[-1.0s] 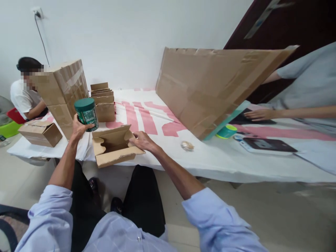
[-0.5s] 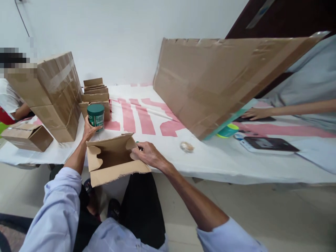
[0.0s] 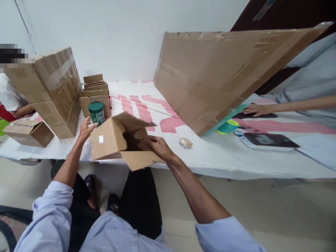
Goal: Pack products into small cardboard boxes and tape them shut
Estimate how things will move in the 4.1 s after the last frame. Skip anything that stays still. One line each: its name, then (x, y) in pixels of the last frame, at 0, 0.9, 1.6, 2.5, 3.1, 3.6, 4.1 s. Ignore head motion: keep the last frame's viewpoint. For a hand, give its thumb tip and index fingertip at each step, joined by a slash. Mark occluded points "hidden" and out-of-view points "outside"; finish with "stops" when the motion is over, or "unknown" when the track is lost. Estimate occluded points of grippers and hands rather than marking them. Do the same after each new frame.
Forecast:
small open cardboard box: (121, 140) (115, 134) (95, 125) (97, 115) (98, 112) (99, 109) (99, 109)
left hand: (98, 124)/(92, 118) (95, 147)/(92, 136) (100, 137)/(99, 140) (103, 123)/(101, 129) unknown
right hand: (140, 139)/(138, 141) (132, 137)/(132, 139) (117, 126)/(115, 126) (142, 146)/(141, 141) (143, 145)/(142, 141) (142, 143)/(142, 141) (143, 142)/(143, 141)

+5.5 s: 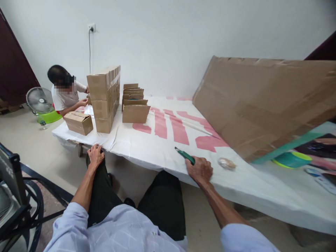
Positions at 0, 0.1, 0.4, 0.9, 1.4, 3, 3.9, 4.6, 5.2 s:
green utility knife: (185, 155) (186, 156) (186, 157) (186, 158) (187, 158) (186, 156) (185, 154) (184, 153) (196, 163)
small taped cardboard box: (79, 122) (79, 122) (79, 122) (79, 122) (79, 122) (93, 132) (135, 141) (142, 144) (152, 147)
left hand: (102, 154)/(103, 148) (102, 154)/(103, 148) (101, 155)/(99, 149) (94, 143)/(91, 137) (91, 137)/(87, 128) (102, 135)/(103, 134) (120, 132)/(115, 125) (128, 150)/(124, 134) (144, 162)/(136, 136)
right hand: (187, 159)/(191, 158) (187, 159)/(191, 158) (188, 161)/(192, 159) (188, 161)/(193, 160) (189, 161)/(193, 160) (187, 159)/(190, 159) (188, 158)/(190, 157) (186, 154)/(187, 150) (174, 142)/(170, 140)

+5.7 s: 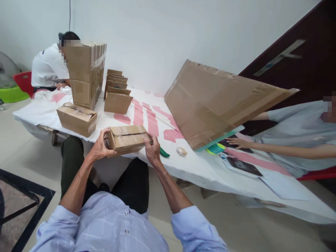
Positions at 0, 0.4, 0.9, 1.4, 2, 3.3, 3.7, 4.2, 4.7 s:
green utility knife: (164, 152) (164, 152) (156, 144) (160, 130) (128, 131) (165, 125) (159, 136) (131, 163) (127, 170)
small taped cardboard box: (128, 140) (128, 142) (125, 141) (124, 141) (123, 142) (126, 133) (123, 130) (128, 133) (128, 133)
left hand: (117, 153)/(111, 131) (116, 152)/(112, 135) (110, 148)/(108, 132) (111, 147)/(108, 131) (111, 148)/(109, 131) (111, 135)/(111, 120) (109, 132)/(105, 115) (123, 163)/(118, 154) (122, 161)/(116, 156)
right hand: (145, 138)/(145, 134) (145, 141)/(148, 137) (156, 144)/(157, 142) (161, 134)/(157, 135) (129, 131)/(126, 132) (162, 125)/(162, 126) (162, 140)/(155, 135) (129, 168)/(130, 161) (126, 176)/(127, 170)

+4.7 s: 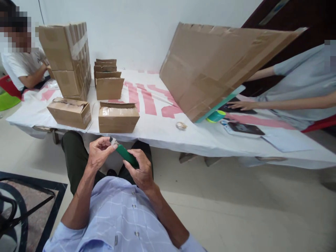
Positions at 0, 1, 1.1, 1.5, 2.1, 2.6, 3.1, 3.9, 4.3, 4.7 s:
green utility knife: (125, 154) (123, 154) (123, 154) (123, 155) (124, 165) (127, 158) (128, 164) (127, 157) stops
scrap of clear tape: hidden hidden hidden hidden (106, 150) (111, 147) (116, 146) (115, 146) (114, 148) (114, 145)
left hand: (118, 146)/(113, 143) (113, 142)/(116, 141) (112, 142)/(115, 142) (110, 141)/(111, 143) (111, 148)/(107, 151) (112, 144)/(110, 146) (121, 146)/(115, 147) (118, 147)/(114, 145) (119, 145)/(114, 149) (118, 141)/(115, 147)
right hand: (126, 159)/(125, 153) (126, 160)/(123, 153) (126, 160)/(123, 154) (125, 160)/(123, 154) (128, 169)/(123, 163) (131, 170)/(124, 162) (134, 164)/(120, 166) (127, 166)/(125, 157) (128, 164)/(127, 156) (128, 162)/(128, 154)

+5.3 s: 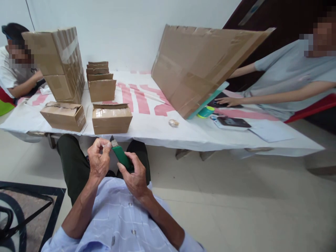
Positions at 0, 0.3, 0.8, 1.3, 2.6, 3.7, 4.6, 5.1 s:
green utility knife: (121, 155) (121, 154) (123, 154) (124, 154) (126, 169) (128, 169) (124, 173) (124, 169)
scrap of clear tape: (108, 146) (109, 147) (112, 148) (111, 147) (112, 159) (106, 164) (109, 167) (110, 159)
left hand: (109, 142)/(110, 149) (111, 143)/(110, 150) (112, 145)/(113, 152) (113, 145)/(113, 152) (115, 150)/(111, 155) (112, 170)/(109, 170) (111, 161)/(107, 164) (110, 154)/(108, 157)
right hand: (120, 163)/(121, 155) (120, 162)/(122, 155) (123, 161)/(124, 155) (126, 159)/(123, 154) (128, 177)/(125, 168) (135, 173)/(126, 171) (127, 181)/(123, 172) (131, 168)/(117, 172)

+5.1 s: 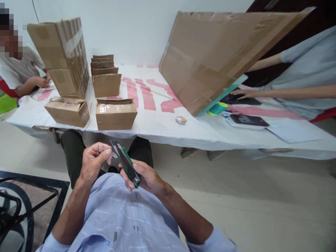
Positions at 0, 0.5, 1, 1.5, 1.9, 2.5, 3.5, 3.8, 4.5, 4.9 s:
green utility knife: (127, 165) (151, 128) (156, 121) stops
scrap of clear tape: (113, 155) (113, 150) (118, 142) (126, 146) (128, 146) (129, 147) (183, 115) (192, 111) hidden hidden
crumpled ball of tape: (181, 120) (181, 120) (181, 120) (181, 120) (181, 120) (181, 120) (181, 120) (181, 120) (186, 112) (138, 136)
left hand: (113, 150)/(110, 152) (115, 146)/(112, 149) (120, 139)/(116, 144) (130, 142)/(125, 147) (128, 146)/(128, 145) (131, 146)/(131, 150) (132, 145)/(131, 141) (135, 147)/(132, 144) (135, 148)/(133, 144) (142, 141)/(134, 126)
right hand: (134, 164)/(119, 167) (148, 134)/(149, 132) (141, 125)/(140, 124) (127, 144)/(125, 148) (129, 143)/(128, 147) (130, 146)/(124, 148) (181, 116)/(176, 118) (193, 112)/(188, 113) (185, 112)/(183, 111) (142, 146)/(136, 138)

